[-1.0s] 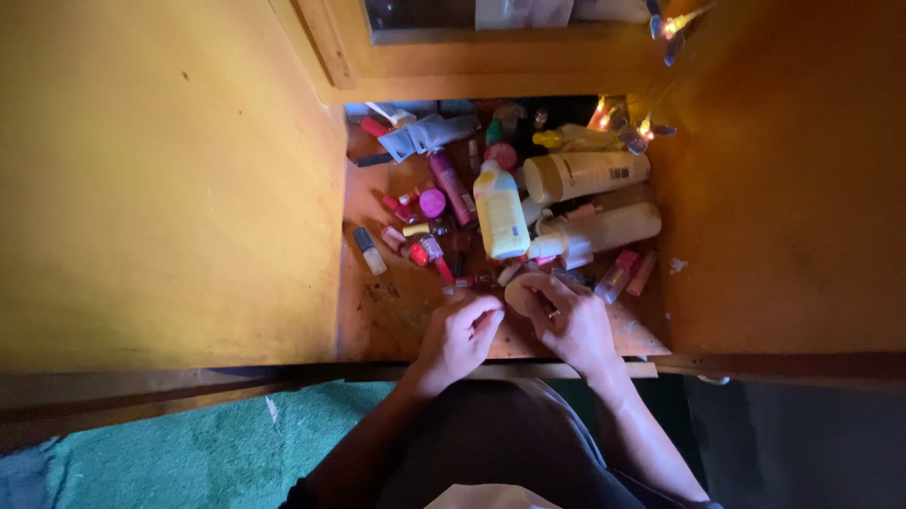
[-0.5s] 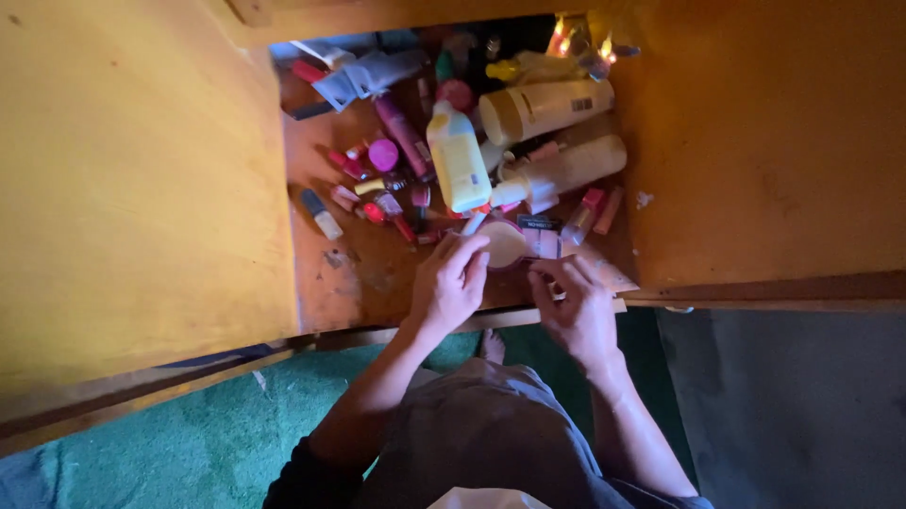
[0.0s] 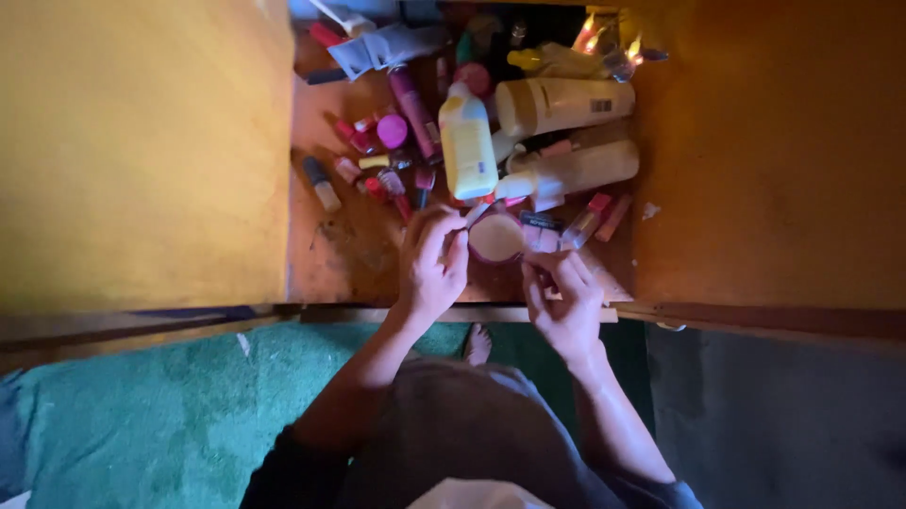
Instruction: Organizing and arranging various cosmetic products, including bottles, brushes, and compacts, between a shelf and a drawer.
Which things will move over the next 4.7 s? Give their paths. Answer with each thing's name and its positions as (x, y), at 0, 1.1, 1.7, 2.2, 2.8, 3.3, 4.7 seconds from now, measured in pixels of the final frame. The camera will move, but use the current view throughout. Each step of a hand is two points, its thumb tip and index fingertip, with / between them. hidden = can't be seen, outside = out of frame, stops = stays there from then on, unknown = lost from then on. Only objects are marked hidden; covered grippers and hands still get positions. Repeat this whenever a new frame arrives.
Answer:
cream squeeze tube: (353, 55) hidden (348, 24) (419, 154) (422, 207) (386, 248) (399, 267)
left hand: (464, 227)/(463, 224) (364, 18)/(348, 27) (354, 59)/(326, 14) (417, 153)/(431, 158) (414, 178)/(406, 128) (416, 237)/(397, 176) (415, 269)/(409, 263)
right hand: (529, 260)/(525, 255) (514, 275)/(512, 271) (512, 271)/(509, 264) (478, 231)/(486, 198) (426, 256)/(431, 221) (390, 294)/(418, 257) (419, 281)/(431, 265)

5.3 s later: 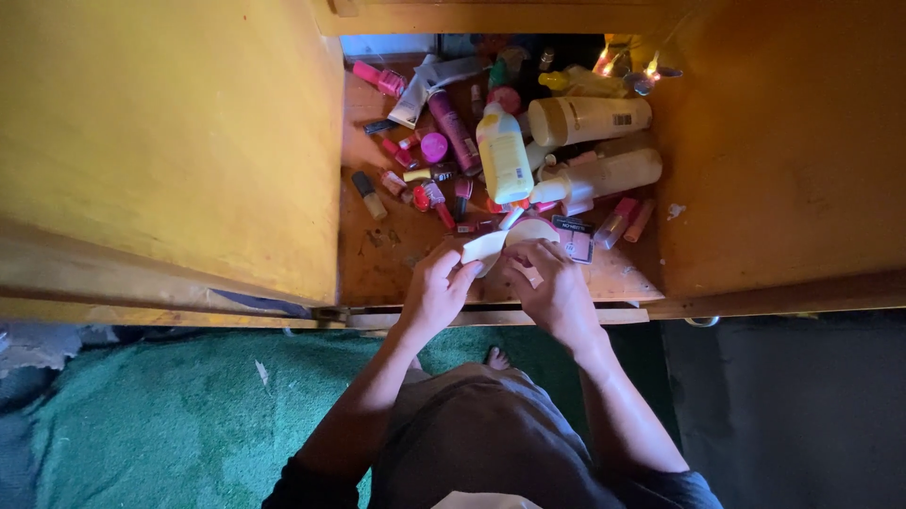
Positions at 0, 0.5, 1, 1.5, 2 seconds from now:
cream squeeze tube: (483, 250) (484, 253) (494, 245) (495, 244) (504, 235)
nail polish with gold cap: (425, 174) (425, 174) (425, 174) (425, 174) (458, 175)
red nail polish bottle: (420, 197) (420, 197) (420, 197) (429, 202) (438, 207)
left hand: (482, 261)/(471, 268) (481, 263)/(469, 272) (446, 255)/(452, 248) (423, 191)/(385, 162) (455, 196)/(438, 183)
right hand: (503, 268)/(502, 254) (490, 263)/(495, 254) (496, 249)/(504, 249) (501, 249)/(508, 245) (509, 248)/(516, 237)

